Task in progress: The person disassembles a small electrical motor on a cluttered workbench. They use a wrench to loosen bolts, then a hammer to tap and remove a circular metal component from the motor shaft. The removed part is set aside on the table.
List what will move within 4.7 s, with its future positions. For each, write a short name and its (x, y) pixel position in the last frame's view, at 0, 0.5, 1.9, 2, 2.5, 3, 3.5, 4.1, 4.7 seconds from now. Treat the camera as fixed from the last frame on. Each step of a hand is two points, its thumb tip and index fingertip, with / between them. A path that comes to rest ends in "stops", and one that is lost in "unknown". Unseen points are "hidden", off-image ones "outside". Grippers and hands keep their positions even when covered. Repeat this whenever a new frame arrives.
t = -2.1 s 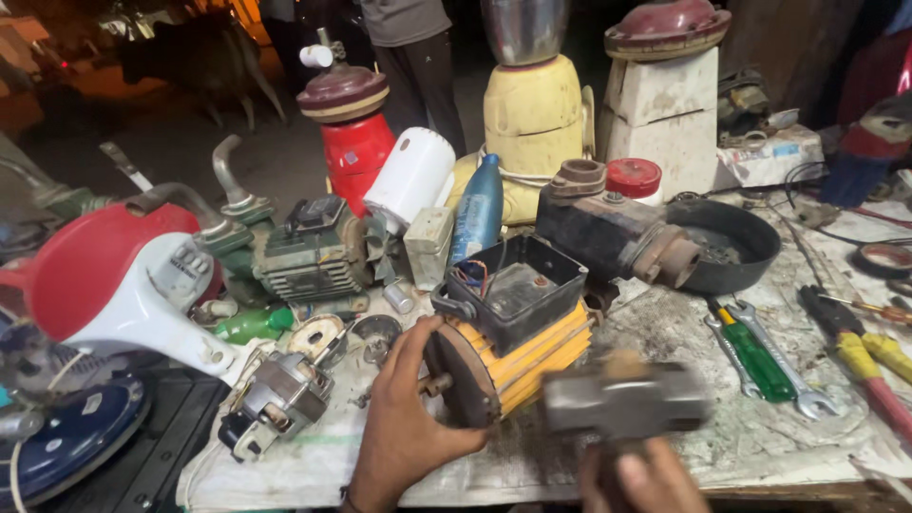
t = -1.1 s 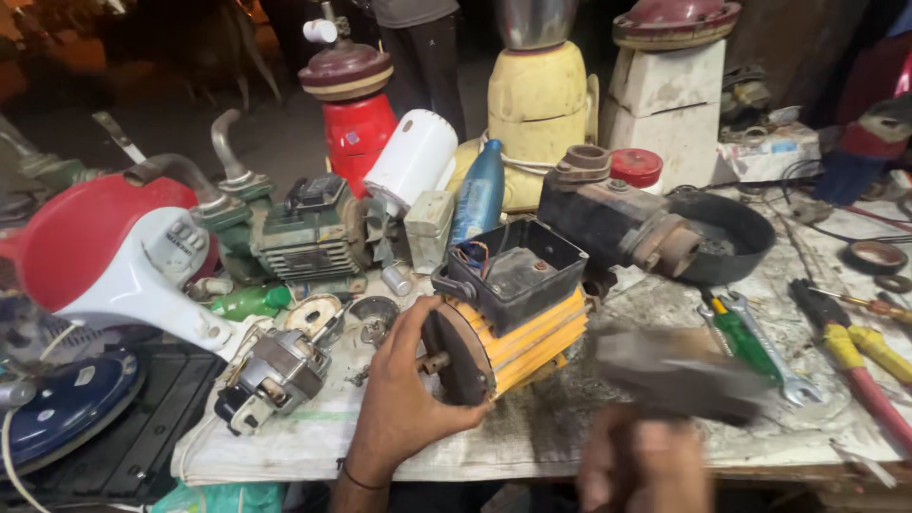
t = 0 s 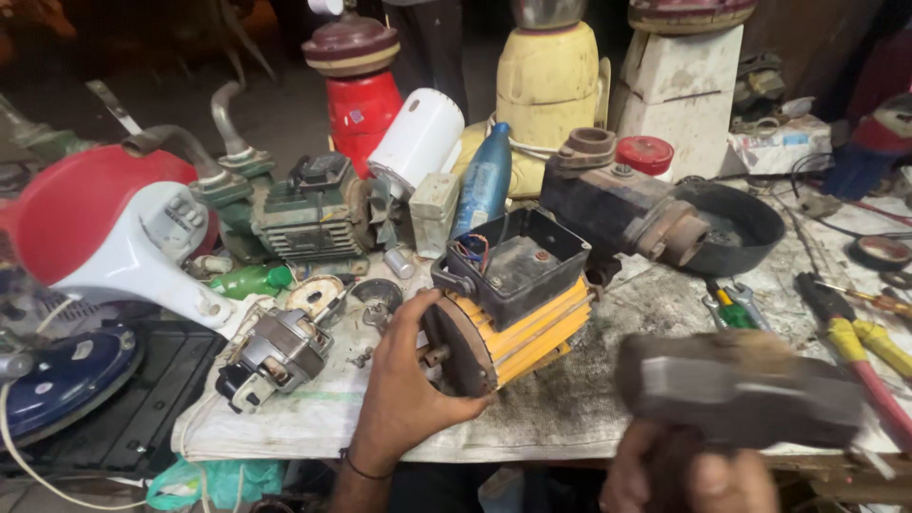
sledge hammer with wooden handle: (734, 395) (767, 409) (671, 369) (537, 411) (591, 387) (662, 403) (720, 365) (544, 408) (729, 352)
yellow motor with black terminal box: (519, 299) (516, 299) (514, 306) (509, 307) (510, 309) (510, 307) (506, 307) stops
round metal motor end cover: (457, 346) (457, 347) (455, 358) (450, 357) (453, 366) (454, 361) (450, 362) (442, 367) (446, 368)
left hand: (489, 396)/(435, 291) (489, 395)/(434, 290) (494, 402)/(434, 303) (496, 399)/(433, 303) (490, 403)/(428, 308) (491, 404)/(430, 307) (487, 404)/(425, 306) (485, 414)/(425, 313) (487, 413)/(420, 313)
right hand: (678, 465)/(635, 405) (701, 453)/(661, 376) (623, 441)/(604, 406) (576, 461)/(573, 423) (614, 433)/(601, 397) (640, 468)/(628, 406) (678, 444)/(641, 419) (591, 442)/(588, 408) (671, 420)/(636, 390)

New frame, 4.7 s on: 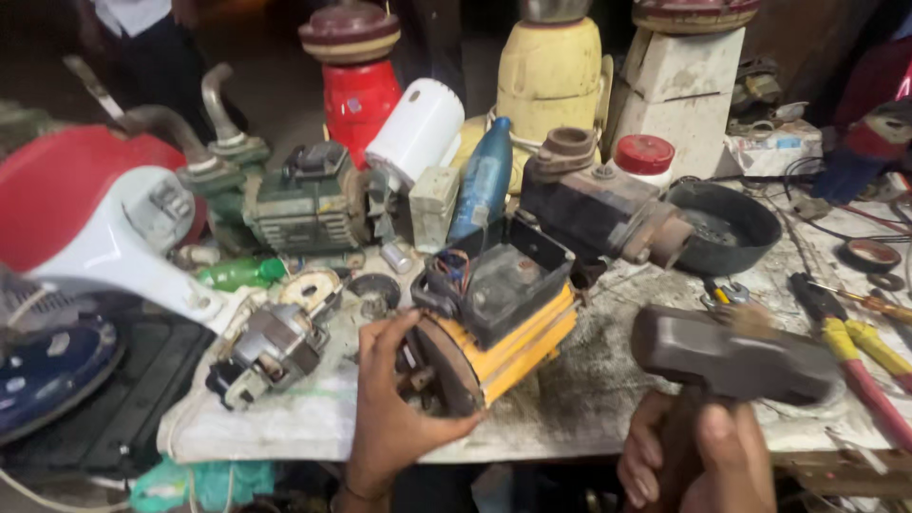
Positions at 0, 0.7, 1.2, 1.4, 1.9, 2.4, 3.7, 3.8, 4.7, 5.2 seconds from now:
sledge hammer with wooden handle: (731, 356) (541, 411) (655, 372) (536, 397) (786, 285) (871, 279) stops
yellow motor with black terminal box: (499, 306) (495, 313) (496, 307) (493, 307) (493, 309) (496, 305) (512, 305) (511, 299) (543, 272) (629, 272)
rusty black pump head: (598, 202) (598, 202) (598, 202) (598, 202) (598, 202) (598, 202) (582, 191) (577, 190) (572, 178) (544, 181)
round metal motor end cover: (440, 368) (431, 372) (436, 365) (432, 368) (435, 368) (438, 364) (485, 375) (483, 370) (544, 322) (717, 292)
left hand: (482, 414)/(415, 311) (480, 402)/(412, 309) (474, 418)/(414, 314) (471, 411)/(412, 310) (472, 410)/(410, 307) (466, 402)/(412, 305) (527, 157)/(532, 161) (553, 167)/(547, 164) (570, 146)/(561, 195) (541, 171)/(504, 190)
right hand: (667, 423)/(631, 392) (572, 452)/(565, 409) (635, 423)/(609, 383) (565, 444)/(561, 405) (814, 337)/(833, 303) (731, 325)/(775, 237) (448, 433)/(550, 354) (434, 435)/(527, 368) (494, 376)/(595, 280) (685, 364)/(727, 225)

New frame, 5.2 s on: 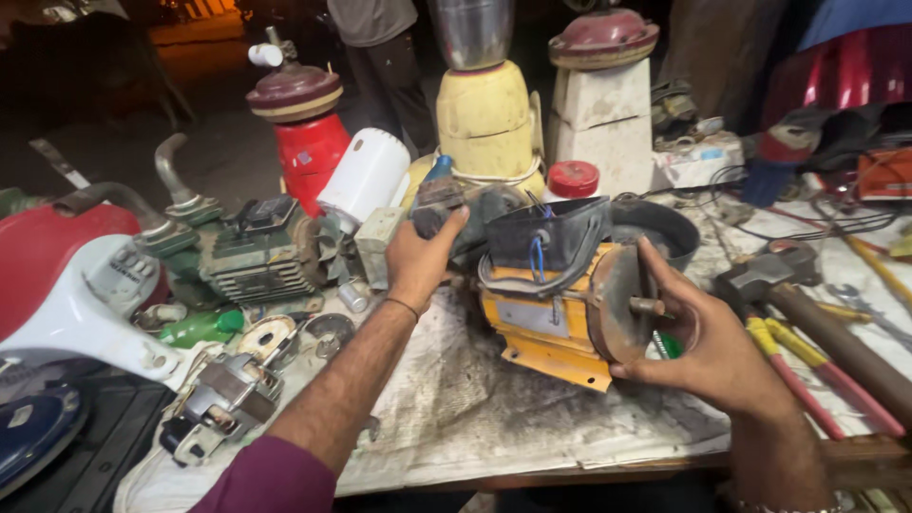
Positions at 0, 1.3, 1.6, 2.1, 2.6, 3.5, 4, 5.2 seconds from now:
sledge hammer with wooden handle: (770, 274) (770, 274) (770, 274) (770, 274) (770, 274) (770, 274) (747, 273) (588, 479)
yellow motor with black terminal box: (556, 292) (543, 304) (544, 297) (497, 313) (511, 312) (492, 326) (489, 322) (485, 315)
rusty black pump head: (467, 214) (395, 294) (386, 272) (324, 298) (321, 310) (315, 324) stops
round metal motor end cover: (623, 305) (632, 338) (617, 318) (549, 327) (559, 322) (536, 332) stops
left hand: (468, 204)/(442, 223) (427, 314)/(388, 311) (419, 284)/(389, 290) (366, 302)/(327, 311) (385, 313)/(303, 320) (536, 293)/(486, 242) (555, 277)/(526, 225) (455, 205)/(461, 165)
right hand: (614, 376)/(638, 240) (613, 364)/(604, 246) (618, 359)/(610, 246) (563, 371)/(553, 258) (576, 376)/(575, 257) (638, 340)/(637, 284) (775, 298)/(800, 279) (704, 501)/(627, 450)

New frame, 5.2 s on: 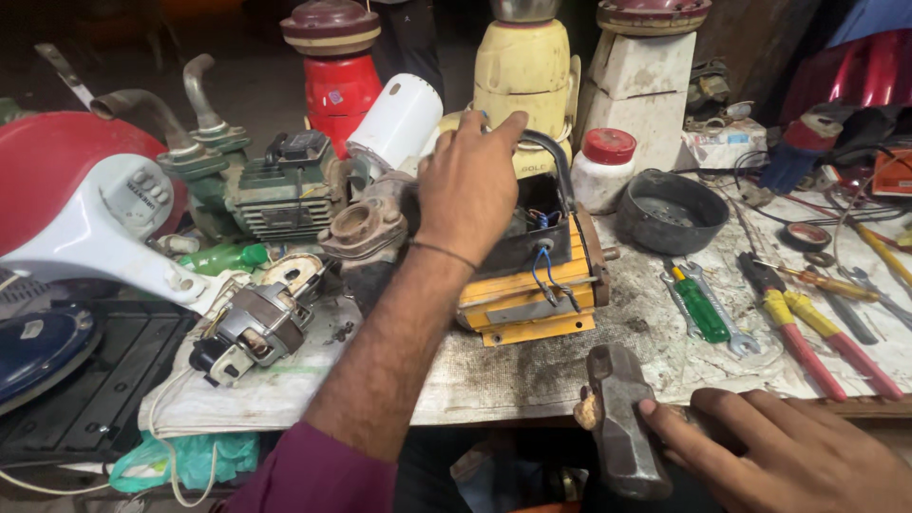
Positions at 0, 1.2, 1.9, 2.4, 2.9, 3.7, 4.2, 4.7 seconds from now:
sledge hammer with wooden handle: (624, 420) (633, 319) (585, 411) (623, 317) (672, 307) (666, 301) (715, 281) (759, 244)
yellow motor with black terminal box: (524, 265) (551, 272) (554, 267) (554, 269) (555, 267) (552, 269) (551, 276) (531, 275)
left hand: (509, 149)/(518, 110) (621, 233)/(599, 190) (621, 232)/(596, 188) (621, 236)/(596, 192) (623, 237)/(599, 194) (623, 237)/(600, 188) (625, 240)/(603, 189) (586, 242)/(569, 176)
right hand: (718, 452)/(653, 401) (721, 383)/(645, 303) (695, 427)/(628, 371) (718, 404)/(648, 315) (763, 389)/(700, 309) (754, 372)/(689, 296) (770, 346)/(747, 273) (746, 269)/(755, 224)

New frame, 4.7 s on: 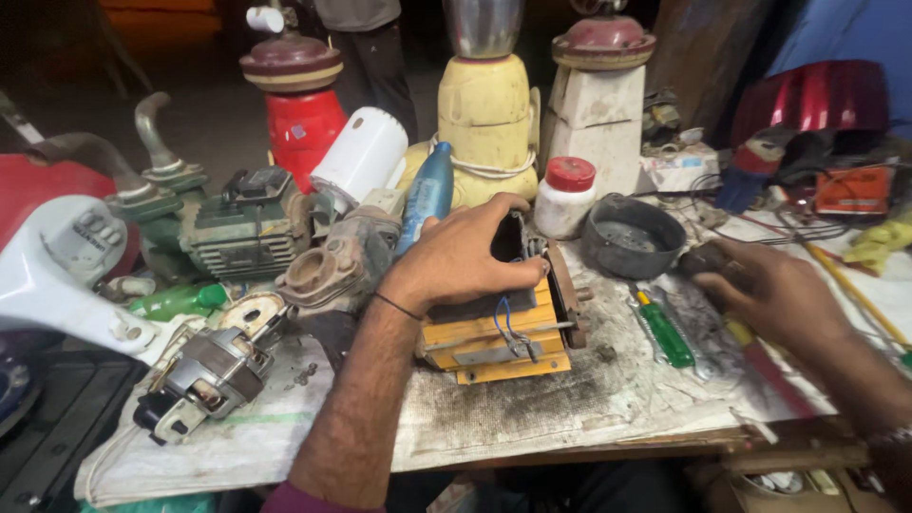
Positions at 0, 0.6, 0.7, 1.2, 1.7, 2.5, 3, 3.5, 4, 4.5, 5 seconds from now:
sledge hammer with wooden handle: (712, 264) (710, 258) (710, 258) (710, 258) (710, 258) (710, 258) (710, 258) (711, 262) (711, 235) (563, 195) (562, 239)
yellow motor with black terminal box: (492, 306) (488, 305) (489, 305) (488, 315) (492, 316) (499, 309) (509, 313) (503, 312) (511, 315) (486, 307) (490, 305)
round metal motor end cover: (567, 295) (566, 303) (565, 303) (569, 330) (577, 329) stops
left hand: (543, 272)/(525, 206) (535, 277)/(514, 213) (531, 279)/(513, 217) (520, 302)/(531, 233) (548, 288)/(528, 248) (556, 251)/(494, 217) (549, 298)/(475, 247) (548, 289)/(478, 225) (549, 325)/(499, 229) (562, 353)/(559, 314) (564, 351)/(568, 329)
right hand: (703, 288)/(708, 244) (560, 367)/(545, 238) (560, 368)/(543, 239) (551, 402)/(567, 265) (695, 331)/(701, 313) (763, 307)/(756, 272) (686, 328)/(680, 321) (737, 311)/(756, 284) (738, 273)/(751, 256) (602, 227)/(588, 194) (600, 230)/(571, 206)

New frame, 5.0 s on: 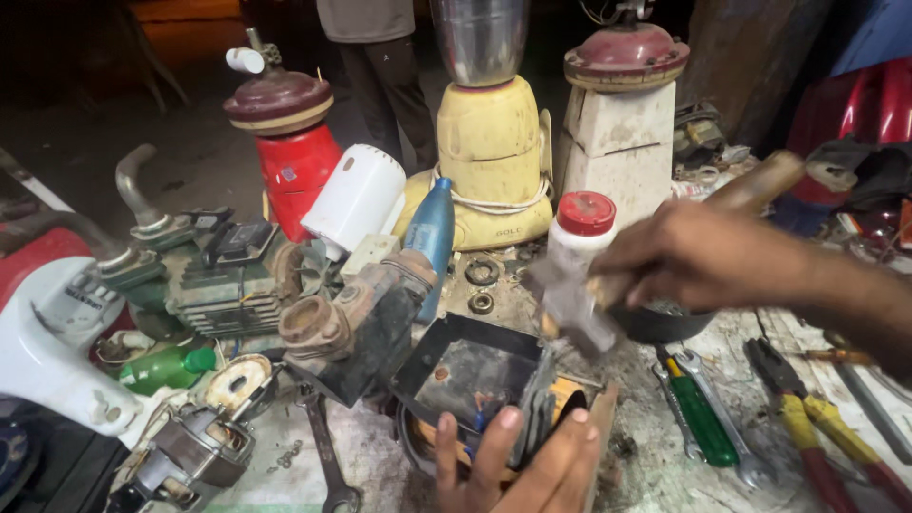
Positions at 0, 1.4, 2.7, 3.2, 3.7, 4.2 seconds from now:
sledge hammer with wooden handle: (573, 306) (777, 347) stops
yellow motor with black terminal box: (482, 406) (472, 419) (479, 432) stops
round metal motor end cover: (603, 435) (574, 456) (743, 465) outside (506, 504) (278, 460)
left hand: (576, 451)/(580, 423) (579, 500)/(570, 410) outside/(563, 481) outside/(598, 502) outside/(433, 487) outside/(259, 488)
right hand: (621, 288)/(586, 258) outside/(593, 369) outside/(799, 383) outside/(732, 413) (614, 464)/(608, 417) (583, 464)/(591, 433)

